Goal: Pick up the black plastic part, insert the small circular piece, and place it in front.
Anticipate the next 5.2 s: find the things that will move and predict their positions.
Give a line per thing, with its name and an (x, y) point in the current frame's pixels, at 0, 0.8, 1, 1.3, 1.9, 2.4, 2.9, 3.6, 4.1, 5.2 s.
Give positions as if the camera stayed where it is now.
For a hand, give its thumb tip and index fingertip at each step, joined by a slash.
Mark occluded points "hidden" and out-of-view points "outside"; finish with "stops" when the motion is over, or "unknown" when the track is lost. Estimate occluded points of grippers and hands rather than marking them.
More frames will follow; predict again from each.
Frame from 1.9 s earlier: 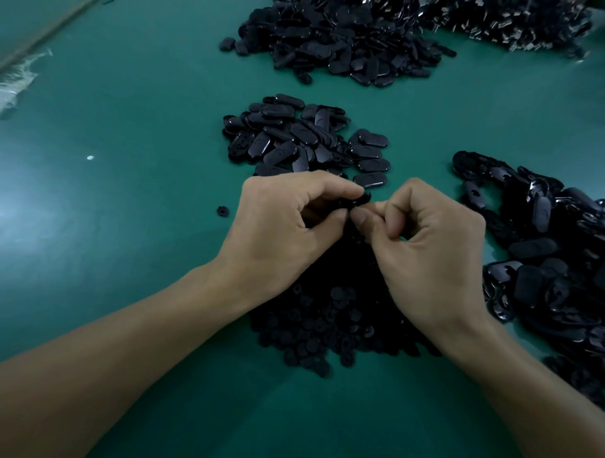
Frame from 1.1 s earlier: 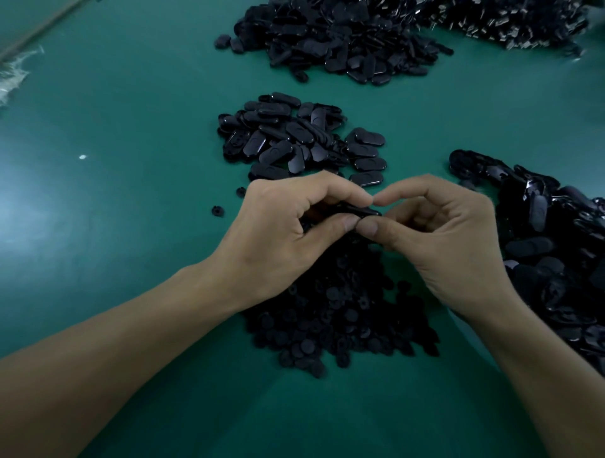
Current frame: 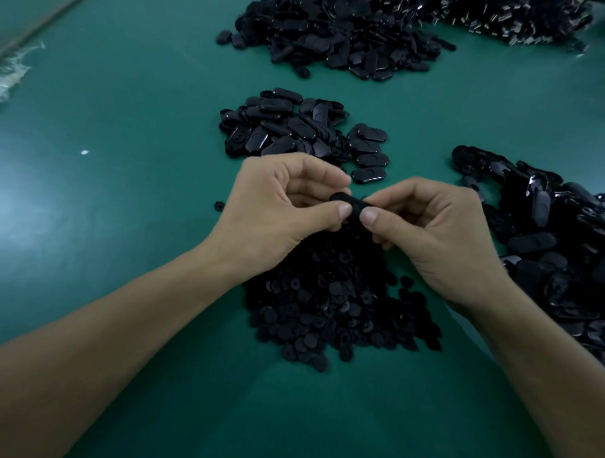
black oval plastic part: (352, 204) (339, 192) (344, 192) (349, 193) (350, 196) (350, 199) (338, 204) (355, 206) (349, 202) (331, 150)
left hand: (348, 215)/(347, 187) (338, 202)/(340, 178) (339, 207)/(345, 179) (347, 210)/(352, 182) (343, 208)/(355, 184) (339, 203)/(354, 183) (338, 208)/(354, 191) (355, 219)/(356, 178) (354, 216)/(350, 185) (326, 156)/(315, 141)
right hand: (357, 215)/(366, 212) (356, 197)/(355, 184) (356, 197)/(351, 190) (357, 198)/(360, 189) (358, 202)/(352, 192) (357, 207)/(381, 216) (360, 215)/(351, 210) (366, 214)/(363, 195) (357, 210)/(355, 199) (409, 210)/(409, 201)

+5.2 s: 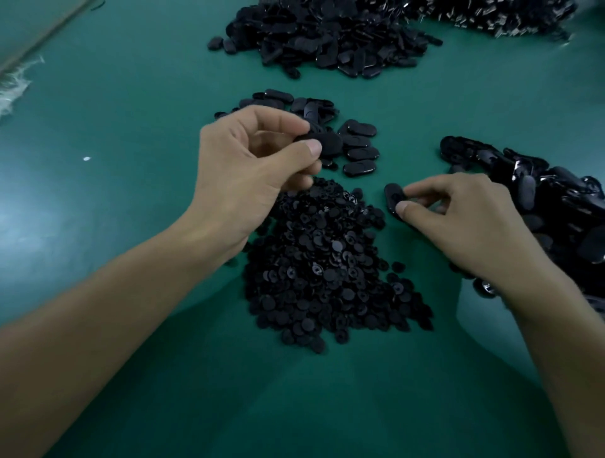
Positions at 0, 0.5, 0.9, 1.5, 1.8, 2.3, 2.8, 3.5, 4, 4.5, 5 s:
black oval plastic part: (320, 144) (265, 141) hidden hidden hidden hidden hidden hidden hidden hidden hidden
black oval plastic part: (396, 201) (391, 193) (388, 191) (380, 192) (374, 195) stops
black oval plastic part: hidden hidden hidden hidden hidden hidden (388, 206) (368, 185) (364, 190) (337, 168) (322, 161)
left hand: (315, 149)/(304, 136) (260, 142)/(248, 112) (267, 135)/(271, 107) (318, 159)/(322, 152) (318, 163)/(322, 155) (318, 165)/(322, 161) (325, 165)/(327, 158) (352, 190)/(356, 179) (346, 192)/(348, 182) (347, 171)/(342, 166) (327, 151)/(326, 134)
right hand: (399, 198)/(399, 191) (391, 200)/(392, 190) (394, 197)/(396, 176) (387, 196)/(389, 189) (387, 200)/(387, 197) (382, 215)/(384, 214) (387, 199)/(368, 206) (366, 197)/(370, 160) (376, 178)/(371, 170) (373, 207)/(382, 204) (365, 240)/(378, 242)

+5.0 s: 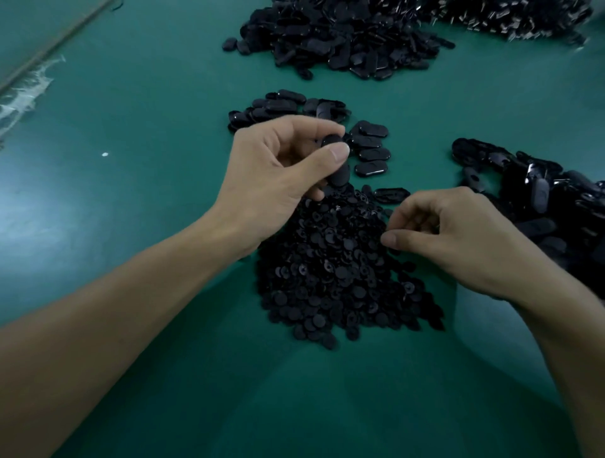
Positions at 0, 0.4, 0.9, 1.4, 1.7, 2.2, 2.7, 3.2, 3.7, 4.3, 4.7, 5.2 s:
black oval plastic part: (336, 161) (348, 169) (363, 176) (373, 187) (371, 189) (368, 196) (352, 195) (357, 191) (368, 192) (362, 192) (277, 109) hidden
small black round piece: (386, 243) (387, 224) (390, 195) (387, 190) hidden hidden hidden hidden hidden hidden hidden hidden
left hand: (342, 151)/(340, 134) (345, 165)/(333, 159) (351, 175)/(348, 165) (360, 194)/(361, 180) (363, 202)/(366, 183) (362, 203)/(374, 185) (357, 193)/(362, 181) (365, 200)/(373, 171) (367, 206)/(369, 181) (362, 204)/(366, 179) (272, 117)/(267, 100) (267, 132)/(262, 122)
right hand: (376, 240)/(389, 242) (392, 197)/(387, 186) (393, 197)/(389, 175) (384, 185)/(391, 173) (376, 187)/(412, 182) (374, 199)/(406, 201) (370, 201)/(391, 203) (372, 193)/(366, 178) (373, 205)/(379, 192) (366, 203)/(372, 191) (441, 175)/(426, 149) (412, 183)/(403, 186)

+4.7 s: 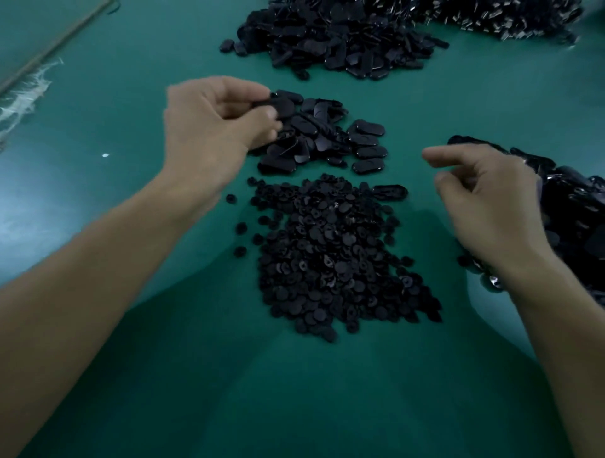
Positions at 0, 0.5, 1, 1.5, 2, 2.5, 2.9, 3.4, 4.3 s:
black oval plastic part: (389, 193) (400, 187) (381, 179) (368, 181) (331, 166) (333, 164) (345, 166) (360, 175) (364, 182)
small black round piece: hidden hidden hidden hidden hidden (387, 217) (398, 193) (376, 182) hidden
left hand: (271, 115)/(266, 100) (266, 131)/(261, 121) (334, 145)/(333, 143) (357, 184)/(352, 178) (351, 159)/(346, 156) (335, 146)/(329, 141) (341, 172)/(334, 155) (351, 189)/(354, 168) (359, 195)/(369, 176)
right hand: (437, 171)/(422, 146) (409, 179)/(400, 183) (398, 175)/(391, 157) (373, 173)/(382, 162) (386, 191)/(389, 189) (382, 218)/(392, 222) (395, 184)/(400, 191) (374, 177)/(377, 167) (371, 186)/(405, 183)

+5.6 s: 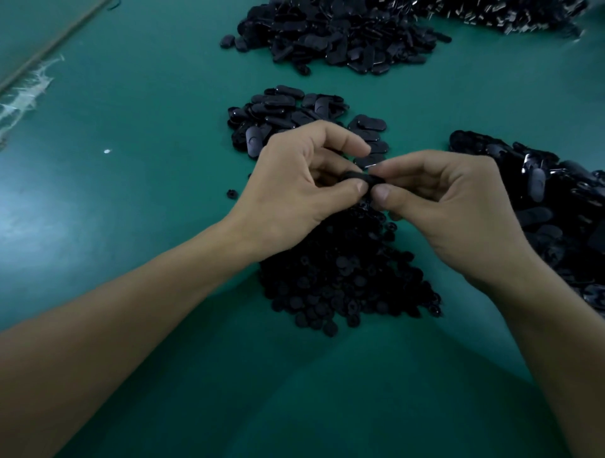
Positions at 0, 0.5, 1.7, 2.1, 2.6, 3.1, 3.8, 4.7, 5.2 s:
black oval plastic part: hidden hidden (456, 176) (444, 178) (373, 180) (368, 169) (339, 153) (361, 169) (367, 171)
small black round piece: hidden hidden hidden hidden hidden hidden (396, 205) (376, 178) (378, 180)
left hand: (362, 188)/(365, 155) (359, 196)/(359, 167) (261, 132)/(262, 117) (261, 132)/(272, 117) (356, 168)/(356, 160) (353, 166)/(354, 167) (329, 155)/(334, 143) (349, 176)/(357, 158) (362, 186)/(366, 164)
right hand: (367, 191)/(371, 170) (366, 193)/(371, 188) (459, 180)/(449, 168) (449, 178)/(433, 172) (381, 184)/(391, 160) (379, 174)/(386, 163) (393, 202)/(401, 206) (374, 174)/(376, 158) (377, 175)/(380, 167)

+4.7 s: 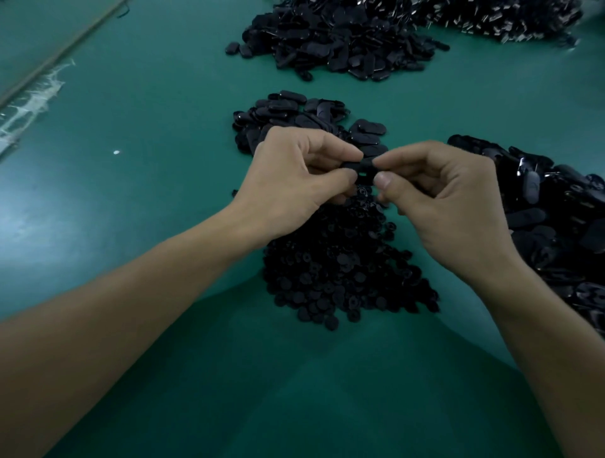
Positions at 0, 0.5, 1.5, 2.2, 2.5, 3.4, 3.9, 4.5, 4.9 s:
black oval plastic part: (361, 170) (367, 172) (362, 181) (359, 176) (365, 174) (356, 176) (275, 126) hidden hidden
black oval plastic part: hidden hidden hidden hidden hidden hidden hidden (423, 185) (379, 188)
left hand: (350, 177)/(357, 160) (362, 186)/(366, 165) (355, 188)/(366, 172) (361, 187)/(367, 173) (361, 185)/(357, 169) (361, 183)/(358, 170) (266, 137)/(269, 116) (284, 132)/(293, 115) (364, 174)/(366, 175)
right hand: (373, 175)/(376, 159) (377, 176)/(380, 168) (371, 186)/(390, 186) (373, 179)/(371, 163) (370, 181)/(378, 173) (368, 181)/(371, 175) (431, 191)/(446, 182) (437, 178)/(421, 166) (383, 182)/(383, 167)

